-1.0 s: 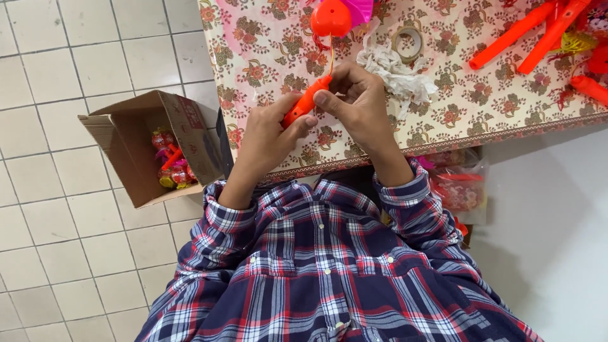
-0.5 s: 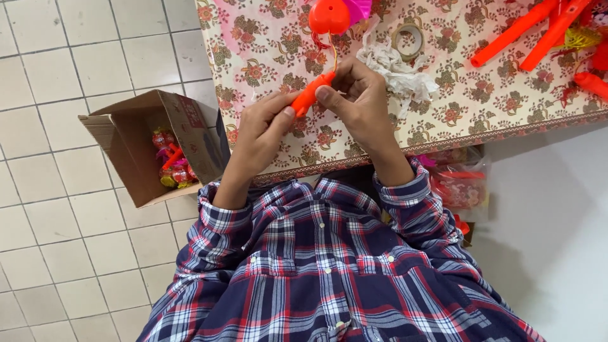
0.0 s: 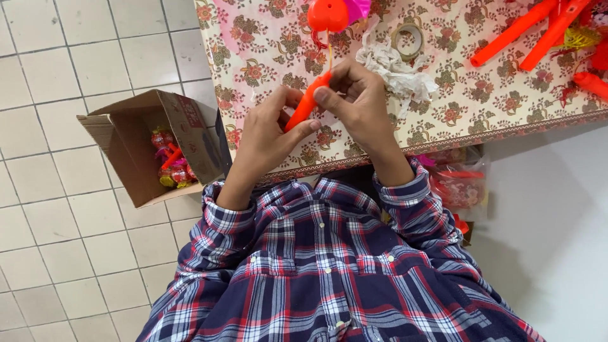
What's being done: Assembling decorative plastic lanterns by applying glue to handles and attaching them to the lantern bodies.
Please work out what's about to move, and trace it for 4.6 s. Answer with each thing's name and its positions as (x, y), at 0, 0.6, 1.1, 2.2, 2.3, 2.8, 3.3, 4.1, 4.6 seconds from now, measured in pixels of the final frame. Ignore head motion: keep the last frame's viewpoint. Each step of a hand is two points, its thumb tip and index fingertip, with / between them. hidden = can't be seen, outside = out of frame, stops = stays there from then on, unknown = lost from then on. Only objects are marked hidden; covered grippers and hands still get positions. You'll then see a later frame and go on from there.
left hand: (322, 122)/(304, 107) (318, 116)/(297, 105) (315, 117)/(304, 114) (307, 111)/(299, 94) (302, 106)/(302, 96) (289, 100)/(299, 94) (319, 118)/(298, 97) (309, 106)/(310, 106) (318, 122)/(305, 102)
right hand: (315, 91)/(321, 88) (316, 93)/(321, 90) (315, 91)/(327, 90) (313, 87)/(318, 88) (315, 89)/(317, 86) (312, 92)/(307, 76) (315, 88)/(316, 78) (318, 86)/(320, 78) (320, 83)/(322, 79)

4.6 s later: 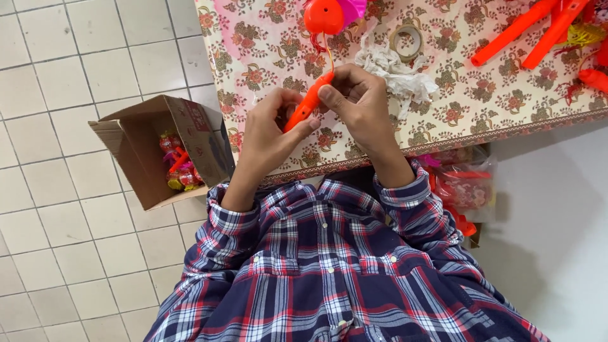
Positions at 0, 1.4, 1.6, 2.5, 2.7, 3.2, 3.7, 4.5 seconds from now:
orange plastic lantern handle: (309, 101) (307, 101) (311, 97) (277, 85) (272, 85) (244, 78) (252, 75) (254, 74)
red lantern with pink roof: (339, 11) (339, 11) (339, 11) (339, 11) outside (313, 59) (312, 67) (314, 66)
left hand: (317, 124)/(303, 105) (316, 118)/(288, 114) (313, 114)/(305, 98) (281, 97)/(277, 88) (266, 101)/(271, 81) (247, 100)/(245, 66) (250, 99)/(254, 73) (250, 97)/(259, 72)

